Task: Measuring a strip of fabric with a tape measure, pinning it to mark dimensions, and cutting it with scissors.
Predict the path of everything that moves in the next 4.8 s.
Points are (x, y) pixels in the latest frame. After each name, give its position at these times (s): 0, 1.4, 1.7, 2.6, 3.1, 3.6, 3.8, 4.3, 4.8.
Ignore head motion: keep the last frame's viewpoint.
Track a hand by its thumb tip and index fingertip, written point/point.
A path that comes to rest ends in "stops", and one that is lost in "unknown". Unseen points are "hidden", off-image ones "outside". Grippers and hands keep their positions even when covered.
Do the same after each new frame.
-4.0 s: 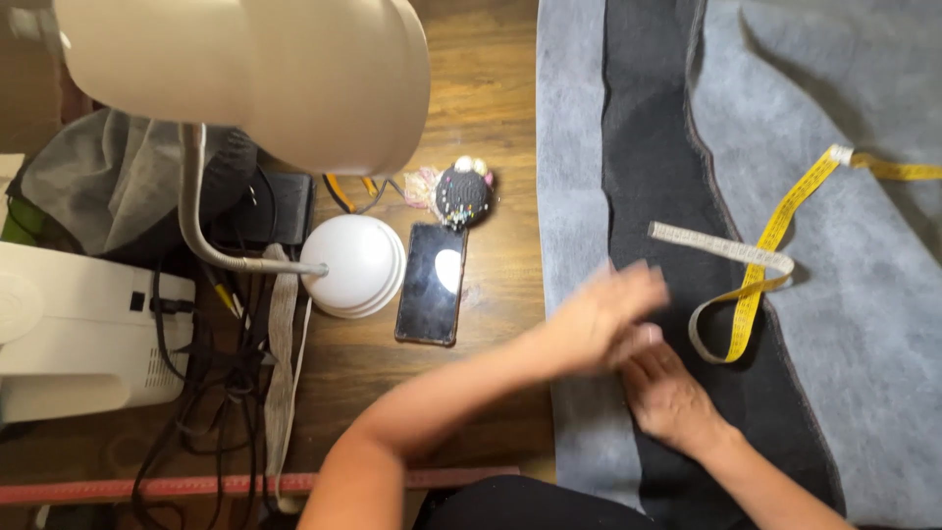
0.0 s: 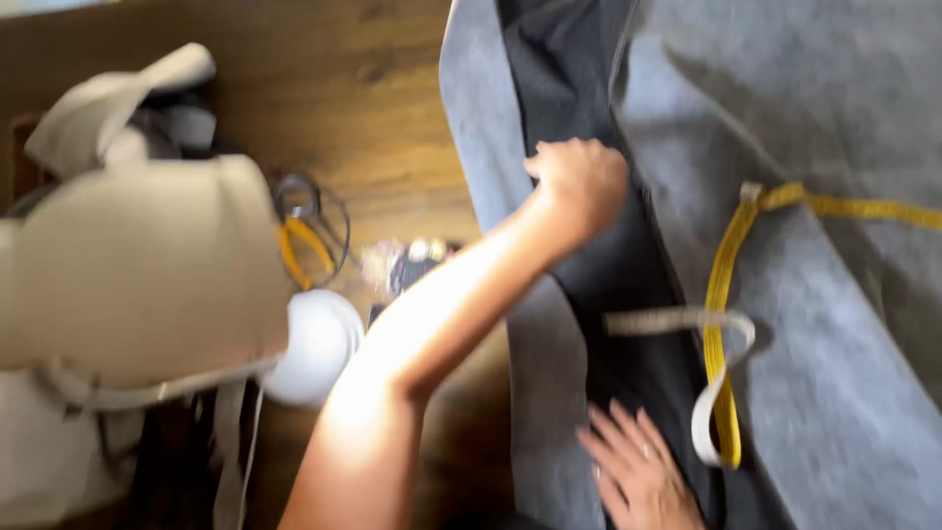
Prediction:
yellow and white tape measure: (717, 302) (717, 302) (717, 302) (763, 341) (758, 345) (755, 360) stops
dark denim fabric with gray-blue backing: (706, 250) (729, 295) (699, 253) stops
left hand: (598, 185)/(602, 177) outside outside (493, 321)/(492, 297) (549, 383)/(505, 345) (560, 381)/(504, 341) (561, 383)/(503, 342) (563, 382)/(529, 337) (560, 385)/(529, 339)
right hand: (603, 474)/(580, 434) (863, 468)/(919, 423) (819, 419)/(836, 398) (544, 336)/(548, 344) (519, 328)/(534, 331) (516, 327)/(536, 331) (531, 328)/(548, 324) (571, 326)/(572, 316) (585, 318)/(583, 306)

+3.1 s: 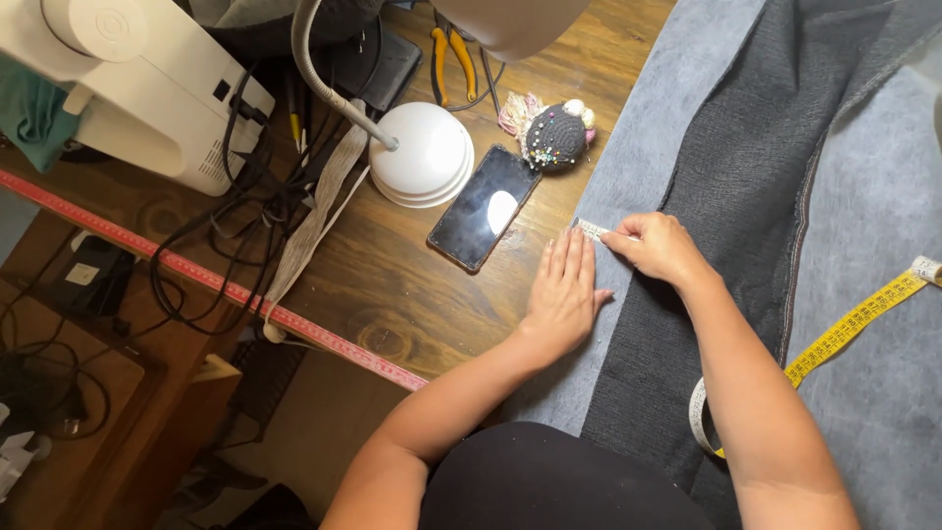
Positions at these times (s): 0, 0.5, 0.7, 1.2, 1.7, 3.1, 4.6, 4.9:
yellow and white tape measure: (807, 362) (805, 367) (804, 366) (812, 361) (819, 355) (833, 350) stops
red-headed sewing pin: hidden hidden hidden hidden hidden hidden (582, 128) (661, 217)
left hand: (611, 294)/(590, 244) (624, 296)/(588, 243) (624, 297)/(587, 243) (624, 299)/(613, 249) (625, 296)/(614, 250) (621, 308)/(612, 266) (621, 262)/(625, 226) (632, 261)/(638, 220)
right hand: (605, 239)/(616, 250) (605, 236)/(619, 249) (619, 243)/(634, 248) (654, 260)/(659, 252) (669, 260)/(673, 249) (588, 258)/(571, 224) (582, 139)/(591, 141) (666, 215)/(673, 214)

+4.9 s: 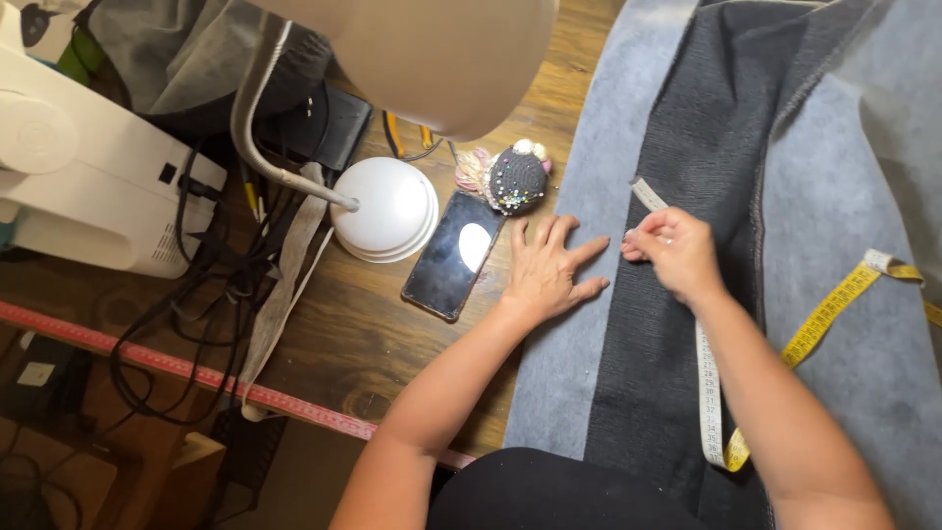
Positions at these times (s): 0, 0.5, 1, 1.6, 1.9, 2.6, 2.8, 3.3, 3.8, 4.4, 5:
yellow and white tape measure: (799, 346) (799, 346) (799, 346) (799, 346) (799, 346) (804, 351) (813, 341) (838, 308) (708, 355) (706, 368) (684, 352)
red-headed sewing pin: (626, 236) (615, 245) (612, 249) (615, 242) (615, 245) (612, 251) stops
left hand: (604, 283)/(604, 243) (613, 274)/(556, 186) (612, 254)/(576, 195) (615, 251)/(591, 218) (615, 253)/(589, 219) (618, 261)/(620, 230) (615, 242)/(627, 208) (621, 180)/(628, 144) (591, 141)/(610, 107) (582, 220)/(579, 176) (584, 225)/(583, 188)
right hand: (630, 235)/(636, 232) (620, 244)/(626, 241) (618, 244)/(626, 241) (617, 245)/(623, 233) (613, 290)/(619, 239) (654, 226)/(680, 210) (675, 216)/(713, 198) (672, 191)/(663, 191) (581, 179)/(595, 202) (588, 177)/(597, 158) (598, 166)/(590, 160)

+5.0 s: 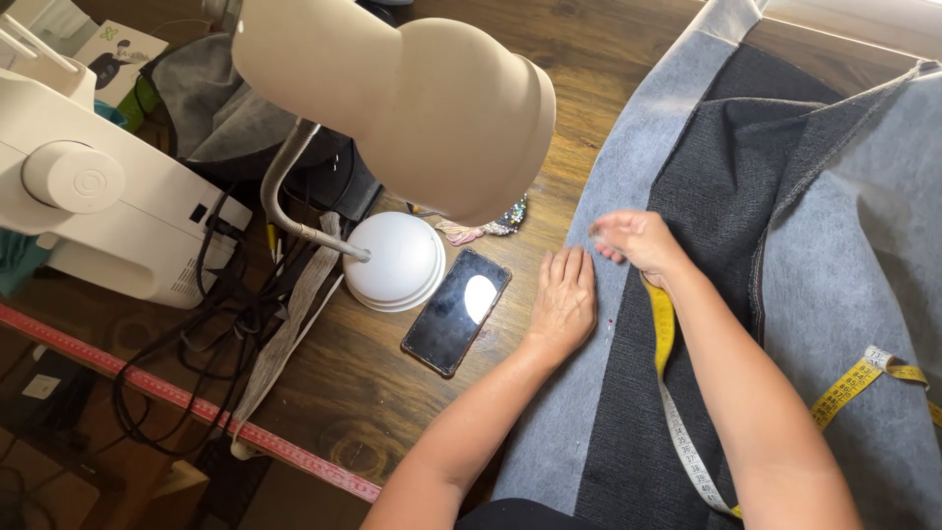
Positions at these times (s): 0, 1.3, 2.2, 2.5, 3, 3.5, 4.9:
yellow and white tape measure: (677, 430) (680, 432) (682, 431) (682, 433) (704, 440) (666, 393) (666, 393)
dark denim fabric with gray-blue backing: (751, 287) (751, 287) (751, 287) (751, 287) (751, 287) (771, 214) (756, 200)
left hand: (585, 289)/(587, 253) (593, 289)/(613, 255) (600, 290)/(615, 252) (598, 287)/(615, 251) (601, 287)/(618, 252) stops
right hand: (602, 233)/(596, 227) (642, 262)/(641, 252) (641, 254)/(643, 242) (641, 254)/(643, 241) (726, 235)/(730, 235) (640, 90)/(653, 115) (682, 98)/(685, 83)

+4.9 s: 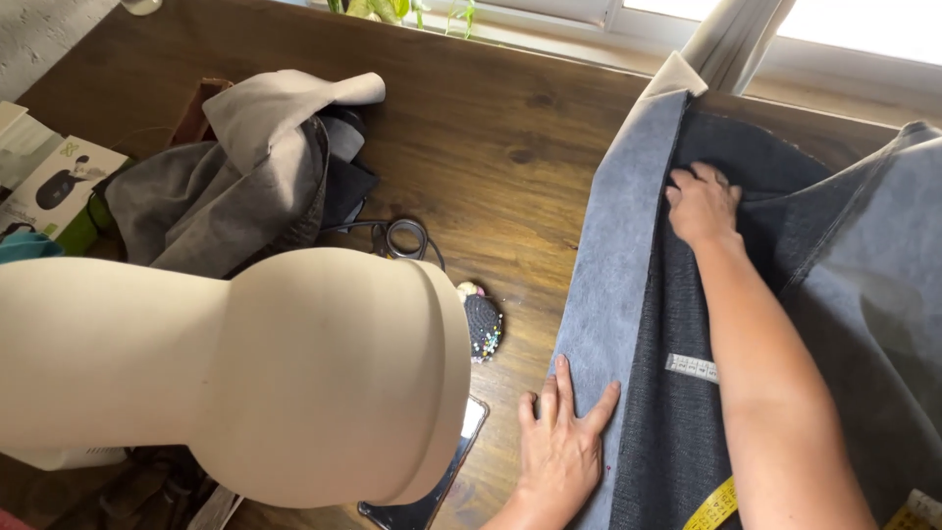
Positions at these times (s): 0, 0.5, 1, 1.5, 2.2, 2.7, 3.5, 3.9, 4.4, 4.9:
dark denim fabric with gray-blue backing: (765, 317) (754, 357) (751, 385) (757, 391) (720, 465) (720, 465) (720, 465) (720, 465) (720, 465) (760, 427)
left hand: (594, 432)/(614, 386) (598, 428)/(609, 384) (629, 439)/(591, 373) (631, 447)/(589, 379) (629, 444)/(610, 391) (614, 423)/(610, 389) (601, 420)/(600, 380) (611, 403)/(602, 365) (611, 394)/(592, 346) (627, 381)/(569, 298)
right hand: (671, 192)/(673, 176) (633, 254)/(650, 239) (621, 321)/(629, 289) (621, 309)/(645, 288) (561, 360)/(543, 340) (526, 321)/(529, 316) (622, 338)/(627, 340) (618, 351)/(626, 340) (616, 344)/(621, 335) (624, 346)/(633, 340)

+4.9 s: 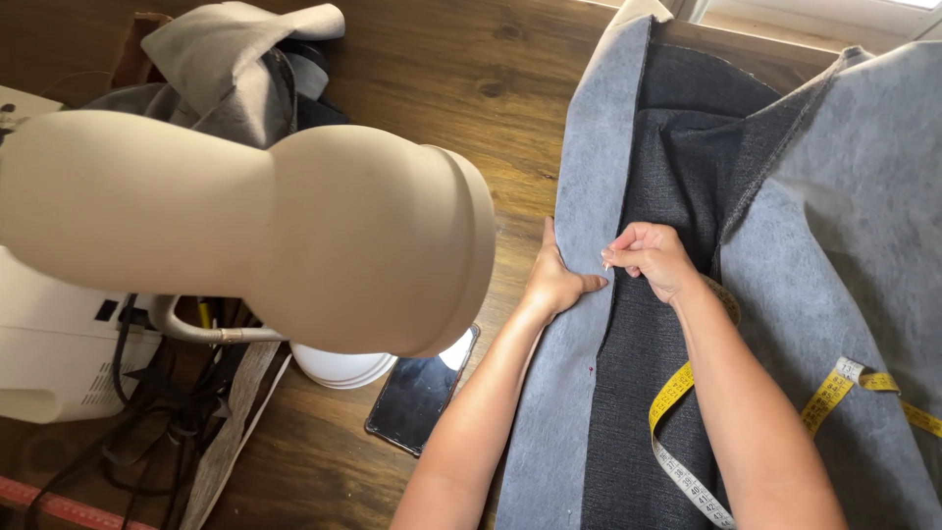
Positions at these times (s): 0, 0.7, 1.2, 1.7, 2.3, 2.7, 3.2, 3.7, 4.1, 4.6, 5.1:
yellow and white tape measure: (662, 453) (662, 453) (662, 453) (665, 455) (643, 471) (644, 471) (645, 474) (655, 475) (663, 475) (664, 464) (664, 384)
dark denim fabric with gray-blue backing: (729, 287) (730, 291) (731, 289) (722, 305) stops
left hand: (609, 282)/(552, 215) (603, 277)/(576, 235) (605, 269)/(575, 226) (583, 264)/(576, 245) (551, 298)/(549, 261) (592, 331)/(564, 286) (603, 329)/(560, 279) (606, 329)/(560, 277) (607, 325)/(578, 275) (610, 323)/(582, 270) (628, 236)/(593, 189)
right hand: (603, 256)/(611, 250) (599, 260)/(603, 251) (602, 293)/(602, 260) (667, 263)/(688, 248) (581, 269)/(583, 259) (572, 267)/(576, 259) (568, 269)/(571, 258) (590, 272)/(595, 255) (606, 270)/(612, 259) (604, 268)/(610, 260) (615, 195)/(621, 190)

